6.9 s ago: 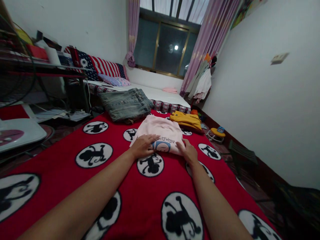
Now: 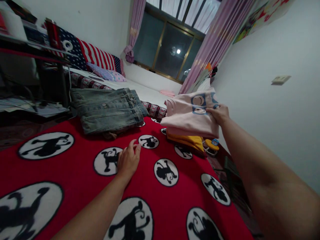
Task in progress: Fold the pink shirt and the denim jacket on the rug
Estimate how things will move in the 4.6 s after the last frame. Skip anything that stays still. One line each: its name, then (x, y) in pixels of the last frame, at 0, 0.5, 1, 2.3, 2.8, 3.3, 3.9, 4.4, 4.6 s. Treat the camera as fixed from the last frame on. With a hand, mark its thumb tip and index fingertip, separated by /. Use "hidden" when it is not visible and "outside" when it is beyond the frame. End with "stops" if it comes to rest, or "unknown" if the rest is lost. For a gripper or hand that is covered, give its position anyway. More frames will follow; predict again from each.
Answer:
pink printed shirt: (191, 116) (191, 132) (202, 153) stops
denim jacket: (108, 110) (108, 110) (108, 110) hidden (121, 103) (155, 168) (149, 158) (145, 158) (146, 155)
left hand: (139, 146)/(136, 141) (141, 147)/(140, 143) (143, 152)/(143, 145) unknown
right hand: (205, 109)/(210, 108) (178, 137)/(179, 131) (162, 162)/(160, 152) (163, 167)/(160, 166) (166, 163)/(164, 162) (218, 154)/(211, 149) (173, 157)/(183, 151) (148, 182)/(160, 156) (148, 177)/(165, 153)

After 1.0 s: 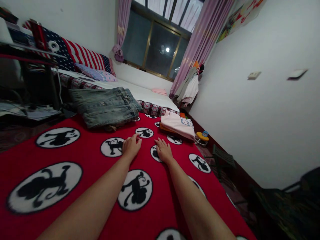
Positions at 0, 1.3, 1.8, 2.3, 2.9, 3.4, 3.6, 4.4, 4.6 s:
denim jacket: (105, 107) hidden (118, 100) (151, 144) (146, 143) (143, 143) (143, 142) (166, 138) (184, 134)
right hand: (157, 147)/(155, 140) (158, 150)/(156, 150) (160, 146)/(159, 146) (197, 133)/(193, 130) (165, 140)/(174, 136) (147, 157)/(155, 140) (146, 156)/(159, 138) (175, 134)/(178, 131) (188, 129)/(197, 121)

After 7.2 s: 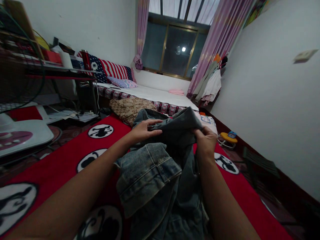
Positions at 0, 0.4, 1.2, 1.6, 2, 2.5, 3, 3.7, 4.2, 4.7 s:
denim jacket: (162, 170) (167, 170) (157, 167) (154, 173) (161, 172) (163, 173) (159, 174) (156, 168) (160, 171) (147, 178)
left hand: (164, 133)/(164, 123) (163, 139)/(163, 119) (118, 124)/(107, 115) (162, 138)/(165, 132) (141, 133)/(138, 126) (163, 144)/(165, 133) (139, 152)/(129, 154) (118, 107)/(111, 105) (139, 160)/(155, 151) (88, 154)/(90, 158)
right hand: (193, 129)/(192, 126) (218, 127)/(221, 124) (183, 151)/(181, 146) (165, 154)/(167, 141) (222, 142)/(222, 140) (209, 129)/(207, 126) (206, 135)/(215, 132) (194, 145)/(197, 141) (194, 146)/(195, 143) (192, 151)/(193, 146)

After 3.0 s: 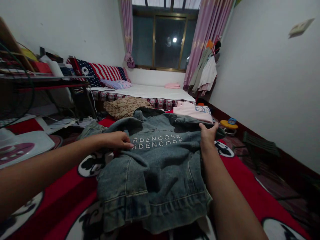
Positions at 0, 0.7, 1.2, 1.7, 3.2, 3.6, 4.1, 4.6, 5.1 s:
denim jacket: (156, 165) (154, 161) (157, 163) (146, 170) (146, 186) (153, 174) (153, 172) (155, 170) (152, 168)
left hand: (134, 148)/(124, 150) (109, 108)/(103, 107) (133, 155)/(148, 145) (86, 155)/(89, 158) (79, 221)/(85, 215) (159, 144)/(158, 133) (160, 146)/(157, 136) (160, 145)/(157, 136) (137, 125)/(134, 114)
right hand: (199, 124)/(208, 120) (190, 135)/(193, 131) (189, 136)/(191, 133) (188, 141)/(189, 136) outside/(236, 225) (194, 137)/(197, 128) (216, 125)/(216, 127) (186, 124)/(192, 117) (182, 130)/(187, 128)

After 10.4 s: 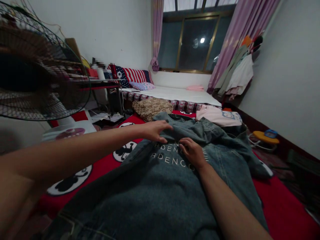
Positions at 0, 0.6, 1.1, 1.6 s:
denim jacket: (175, 173) (173, 175) (195, 173) (195, 167)
left hand: (167, 143)/(172, 130) (105, 180)/(116, 179) (188, 185)/(188, 183) (182, 137)/(179, 127)
right hand: (180, 144)/(178, 142) (176, 132)/(179, 130) (195, 122)/(198, 120) (196, 132)/(197, 127)

